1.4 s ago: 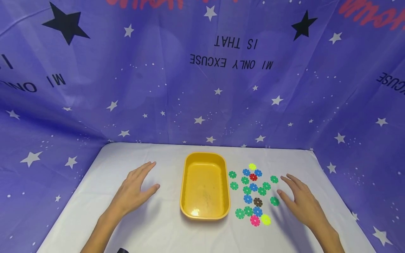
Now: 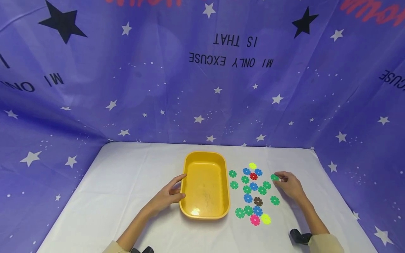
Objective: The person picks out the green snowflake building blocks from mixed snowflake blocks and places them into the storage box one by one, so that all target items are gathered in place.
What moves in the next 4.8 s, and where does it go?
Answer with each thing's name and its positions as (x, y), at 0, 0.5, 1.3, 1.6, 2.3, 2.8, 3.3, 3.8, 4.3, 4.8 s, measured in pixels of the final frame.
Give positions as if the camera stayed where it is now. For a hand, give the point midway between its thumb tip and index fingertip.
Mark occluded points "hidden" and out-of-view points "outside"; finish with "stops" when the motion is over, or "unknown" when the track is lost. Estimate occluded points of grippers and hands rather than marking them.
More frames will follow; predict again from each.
green snowflake block: (275, 177) (274, 178) (221, 185) (205, 192) (191, 201) (188, 205) stops
right hand: (275, 179) (276, 177) (222, 184) (206, 190) (192, 200) (189, 205) (190, 205) (195, 194) (247, 183) (275, 199)

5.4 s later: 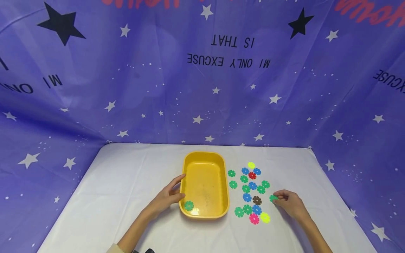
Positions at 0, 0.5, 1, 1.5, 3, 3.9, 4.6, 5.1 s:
green snowflake block: (273, 199) (270, 199) (237, 187) (204, 189) (190, 196) stops
right hand: (274, 200) (271, 198) (238, 186) (204, 187) (190, 196) (222, 180) (266, 184) (265, 185)

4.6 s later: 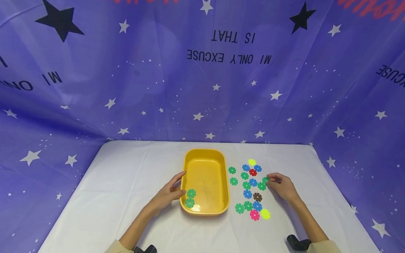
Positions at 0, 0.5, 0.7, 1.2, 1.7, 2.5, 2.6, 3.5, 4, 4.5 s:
green snowflake block: (266, 181) (266, 181) (267, 182) (263, 178) (230, 174) (198, 177) (196, 178) (192, 184) stops
right hand: (267, 181) (266, 182) (267, 182) (264, 176) (230, 172) (198, 176) (197, 177) (193, 183) (202, 173) (240, 170)

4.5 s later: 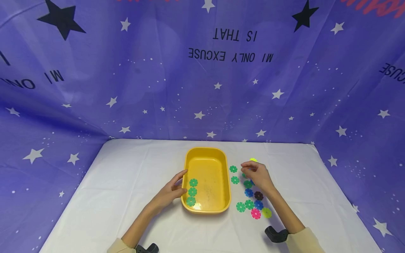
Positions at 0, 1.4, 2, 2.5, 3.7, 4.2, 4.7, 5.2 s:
green snowflake block: hidden (263, 185) (248, 174) (218, 168) (194, 174) stops
right hand: (241, 169) (264, 186) (250, 171) (219, 166) (195, 173) (195, 173) (195, 171) (215, 164)

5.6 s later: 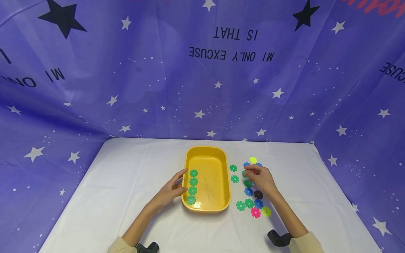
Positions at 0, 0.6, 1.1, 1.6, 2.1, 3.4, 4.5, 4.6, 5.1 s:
green snowflake block: (247, 183) (247, 183) (247, 183) (248, 184) (235, 169) (199, 167) (194, 166) stops
right hand: (244, 171) (248, 183) (247, 184) (246, 184) (235, 169) (199, 166) (195, 165) stops

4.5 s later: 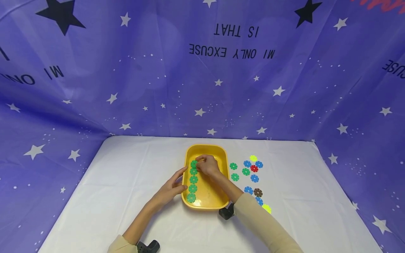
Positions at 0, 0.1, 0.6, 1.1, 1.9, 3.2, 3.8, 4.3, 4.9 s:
green snowflake block: (235, 177) (235, 177) (235, 177) (235, 177) (235, 177) (234, 177) (212, 183) (201, 199) (200, 201)
right hand: (195, 164) (195, 164) (195, 163) (197, 163) (238, 172) (236, 177) (214, 181) (202, 198) (200, 200)

